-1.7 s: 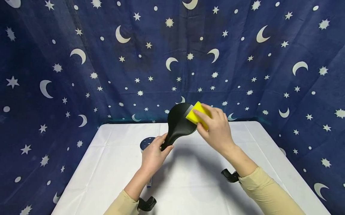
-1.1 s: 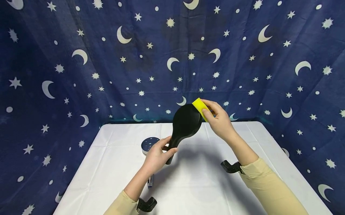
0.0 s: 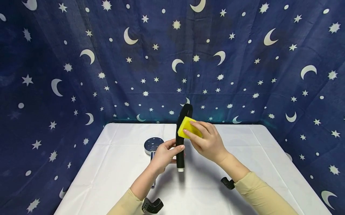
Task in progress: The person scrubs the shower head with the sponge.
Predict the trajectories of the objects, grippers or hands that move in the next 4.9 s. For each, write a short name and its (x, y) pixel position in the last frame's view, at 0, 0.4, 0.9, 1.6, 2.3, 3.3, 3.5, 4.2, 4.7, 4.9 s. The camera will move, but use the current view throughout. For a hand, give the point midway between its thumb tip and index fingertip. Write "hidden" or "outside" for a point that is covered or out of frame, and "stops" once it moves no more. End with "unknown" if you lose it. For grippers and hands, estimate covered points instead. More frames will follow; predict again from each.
black shower head: (181, 133) (180, 133) (186, 129) (184, 130) (187, 129) (186, 128) (184, 125) (180, 118) (182, 112) (174, 115)
yellow sponge: (188, 128) (189, 125) (202, 107) (188, 105) (195, 107) (199, 106) (198, 105) (195, 106) (174, 126) (183, 116)
left hand: (184, 144) (184, 145) (179, 144) (172, 132) (170, 134) (170, 132) stops
right hand: (190, 134) (192, 130) (204, 105) (189, 109) (197, 110) (199, 109) (198, 108) (193, 111) (175, 131) (185, 119)

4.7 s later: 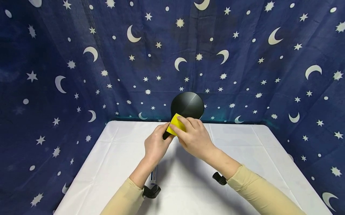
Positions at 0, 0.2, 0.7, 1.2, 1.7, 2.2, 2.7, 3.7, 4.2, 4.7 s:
black shower head: (184, 111) (177, 113) (176, 114) (179, 118) (189, 127) (186, 127) (182, 124) (183, 124) (184, 128) (180, 114)
yellow sponge: (176, 125) (186, 114) (186, 117) (191, 109) (205, 102) (202, 108) (193, 115) (194, 110) (195, 104) (183, 126)
left hand: (174, 129) (173, 129) (175, 130) (178, 133) (182, 144) (184, 144) (184, 140) (184, 141) (184, 144) (181, 140)
right hand: (177, 130) (187, 118) (186, 122) (191, 114) (208, 98) (204, 103) (195, 113) (195, 108) (195, 106) (186, 129)

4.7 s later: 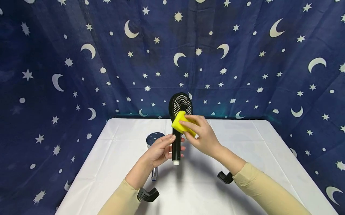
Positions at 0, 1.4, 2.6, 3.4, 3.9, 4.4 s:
black shower head: (180, 111) (173, 117) (172, 115) (169, 119) (168, 120) (162, 119)
yellow sponge: (182, 123) (181, 133) (182, 130) (183, 148) (181, 144) (178, 131)
left hand: (180, 137) (177, 132) (177, 132) (174, 133) (173, 133) (171, 130)
right hand: (185, 126) (182, 137) (184, 134) (185, 154) (182, 147) (180, 133)

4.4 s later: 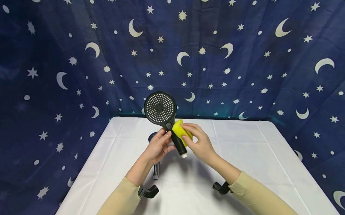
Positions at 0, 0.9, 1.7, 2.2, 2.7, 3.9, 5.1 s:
black shower head: (164, 118) (169, 119) (176, 121) (178, 122) (179, 127) (189, 131) (185, 132)
yellow sponge: (181, 131) (183, 132) (186, 125) (183, 135) (190, 122) (200, 130) (190, 154)
left hand: (174, 130) (174, 130) (175, 132) (178, 134) (180, 137) (194, 143) (185, 141)
right hand: (183, 132) (183, 135) (187, 127) (185, 139) (191, 128) (200, 138) (193, 161)

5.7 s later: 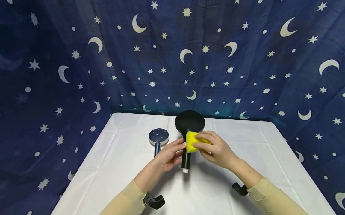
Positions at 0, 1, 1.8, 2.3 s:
black shower head: (188, 128) (204, 144) (207, 150) (207, 151)
yellow sponge: (194, 142) (232, 131) (241, 151) (240, 152)
left hand: (187, 142) (205, 154) (210, 159) (207, 164)
right hand: (198, 148) (234, 134) (243, 155) (241, 155)

